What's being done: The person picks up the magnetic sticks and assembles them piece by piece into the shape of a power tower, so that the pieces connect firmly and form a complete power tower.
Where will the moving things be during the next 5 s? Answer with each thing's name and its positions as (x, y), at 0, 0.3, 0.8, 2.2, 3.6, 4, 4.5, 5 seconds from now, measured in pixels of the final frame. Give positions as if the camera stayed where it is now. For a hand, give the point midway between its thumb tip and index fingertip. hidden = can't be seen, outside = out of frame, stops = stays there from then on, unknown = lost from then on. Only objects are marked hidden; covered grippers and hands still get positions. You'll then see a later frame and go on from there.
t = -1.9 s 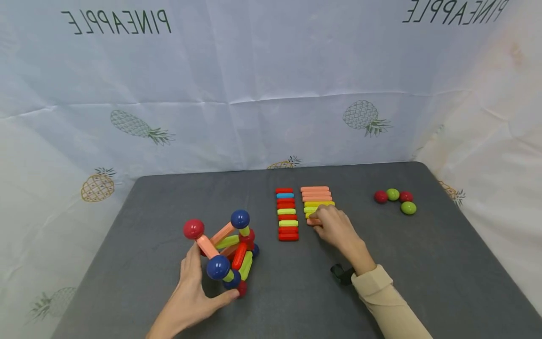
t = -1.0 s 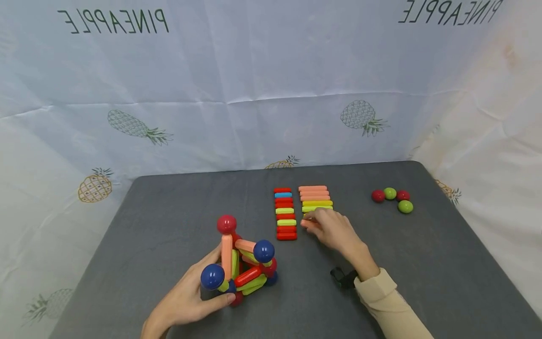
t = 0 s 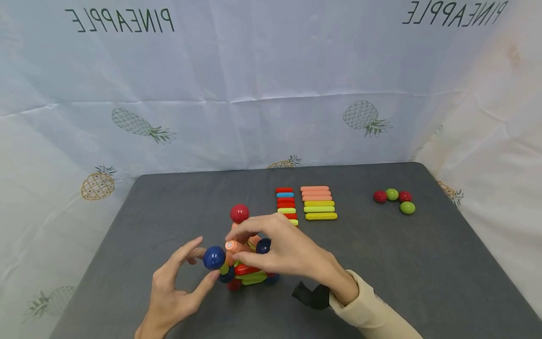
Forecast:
magnetic stick and ball tower: (242, 263) (239, 253) (236, 251) (245, 252) (239, 248) (236, 246) (245, 253) (231, 246)
long salmon magnetic stick: (238, 248) (243, 257) (244, 260) (245, 258) hidden hidden (245, 260) (243, 256)
short red magnetic stick: hidden hidden hidden (288, 239) (239, 252) (233, 252) (242, 249) (220, 243)
left hand: (207, 259) (212, 264) (216, 265) (236, 270) (213, 259) (213, 258) (215, 256) (206, 244)
right hand: (227, 256) (234, 268) (232, 268) (285, 243) (229, 262) (231, 261) (251, 226) (283, 225)

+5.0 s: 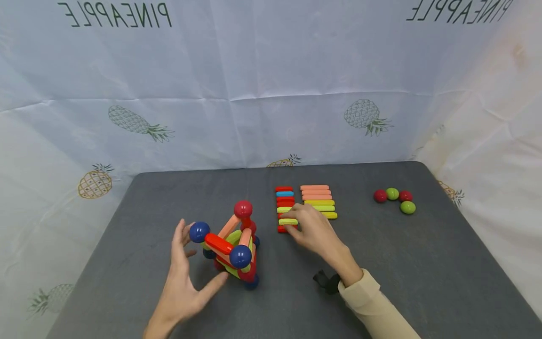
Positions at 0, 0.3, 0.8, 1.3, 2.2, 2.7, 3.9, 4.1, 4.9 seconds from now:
magnetic stick and ball tower: (230, 248) (230, 248) (245, 255) (247, 255) (241, 252) (244, 254) (231, 246) (237, 251) (240, 249)
long salmon magnetic stick: (242, 257) (240, 255) (237, 252) (241, 247) (238, 242) (237, 240) (229, 231) (234, 233) hidden
short red magnetic stick: (219, 244) (219, 244) (226, 243) (235, 236) (236, 234) (231, 232) (223, 220) (232, 222) (247, 216)
short red magnetic stick: (283, 229) (283, 229) (289, 230) (263, 227) (243, 256) (243, 252) (218, 240) (221, 240) (229, 224)
short lime magnetic stick: (288, 221) (288, 221) (288, 221) (288, 221) (288, 221) (288, 221) (286, 223) (287, 228) (243, 237)
left hand: (205, 245) (229, 252) (239, 256) (246, 271) (244, 269) (232, 263) (216, 243) (217, 244) (222, 239)
right hand: (282, 225) (283, 234) (280, 235) (250, 237) (241, 265) (255, 228) (285, 229) (284, 231) (240, 245)

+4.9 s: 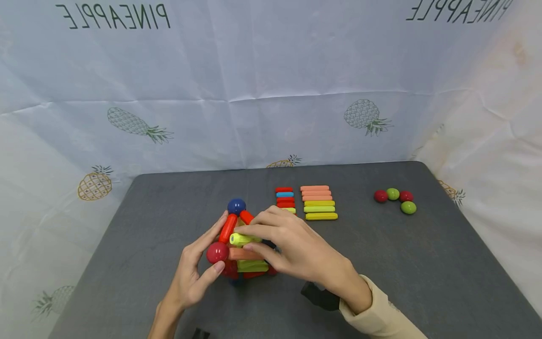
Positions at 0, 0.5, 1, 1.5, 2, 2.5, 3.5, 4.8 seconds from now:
magnetic stick and ball tower: (240, 251) (234, 249) (236, 247) (247, 248) (250, 247) (252, 246) (251, 246) (249, 257)
short red magnetic stick: (247, 218) (247, 217) (248, 218) (257, 229) (260, 226) (262, 227) (261, 226) (253, 232)
short red magnetic stick: (228, 229) (228, 229) (228, 228) (232, 230) (236, 230) (237, 229) (237, 229) (230, 244)
short lime magnetic stick: (243, 239) (237, 246) (242, 247) (243, 251) (247, 249) (249, 249) (249, 249) (250, 259)
short red magnetic stick: (286, 218) (286, 218) (286, 218) (286, 218) (283, 220) (269, 187) (241, 195) (230, 208)
short lime magnetic stick: (290, 210) (290, 210) (290, 210) (290, 210) (290, 210) (290, 210) hidden (287, 220)
left hand: (222, 241) (222, 245) (227, 242) (226, 242) (232, 245) (234, 244) (234, 244) (230, 234)
right hand: (240, 247) (234, 255) (238, 250) (280, 212) (282, 224) (265, 192) (246, 191) (283, 226)

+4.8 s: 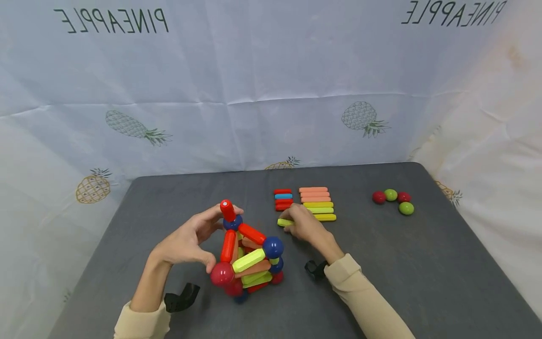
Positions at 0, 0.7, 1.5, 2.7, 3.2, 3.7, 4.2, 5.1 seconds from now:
magnetic stick and ball tower: (248, 259) (257, 245) stops
short red magnetic stick: (252, 234) (248, 222) stops
short red magnetic stick: (229, 246) (253, 245) stops
short lime magnetic stick: (249, 261) (271, 226) stops
short red magnetic stick: (228, 210) (226, 229) (225, 233) stops
short lime magnetic stick: (285, 222) (268, 191) (260, 192) stops
short red magnetic stick: (283, 207) (283, 207) (283, 207) (281, 199) (282, 215) (283, 231) stops
left hand: (229, 236) (238, 243) (239, 246) stops
right hand: (281, 227) (264, 195) (268, 179) (276, 204) (279, 220) (280, 235) (306, 210) (411, 205)

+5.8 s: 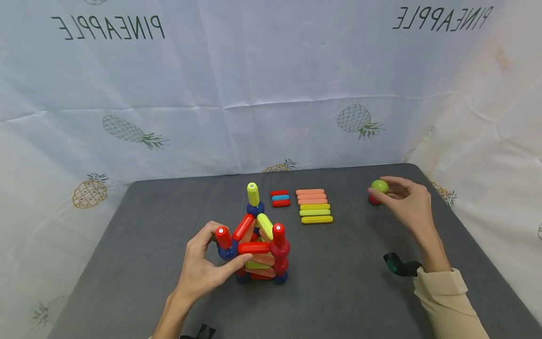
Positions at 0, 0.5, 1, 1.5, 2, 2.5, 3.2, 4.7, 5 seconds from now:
green magnetic ball: (379, 187) (292, 170) (249, 178) stops
red magnetic ball: (373, 200) (373, 200) (373, 200) (373, 200) hidden hidden (373, 202) (286, 215) (284, 213)
right hand: (378, 187) (287, 173) (241, 181) (249, 174) (334, 157) (371, 190) (373, 204) (280, 222) (315, 188)

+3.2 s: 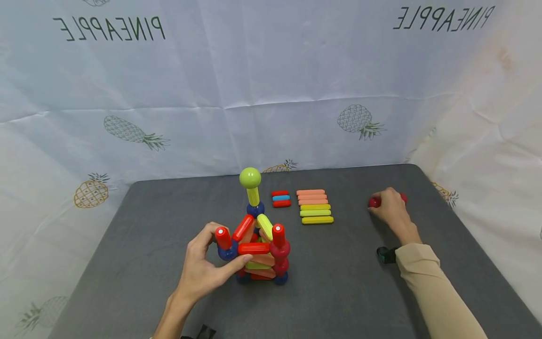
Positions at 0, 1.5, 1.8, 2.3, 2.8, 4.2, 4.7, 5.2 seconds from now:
short red magnetic stick: (223, 237) (230, 241) (229, 242) (230, 242) (229, 242) hidden (230, 245) (230, 246)
red magnetic ball: (374, 202) (285, 215) stops
green magnetic ball: (388, 196) (388, 196) (388, 196) (385, 199) (383, 201) hidden (223, 229) (224, 230)
right hand: (374, 204) (279, 222) (315, 188) (379, 178) (382, 201) unknown

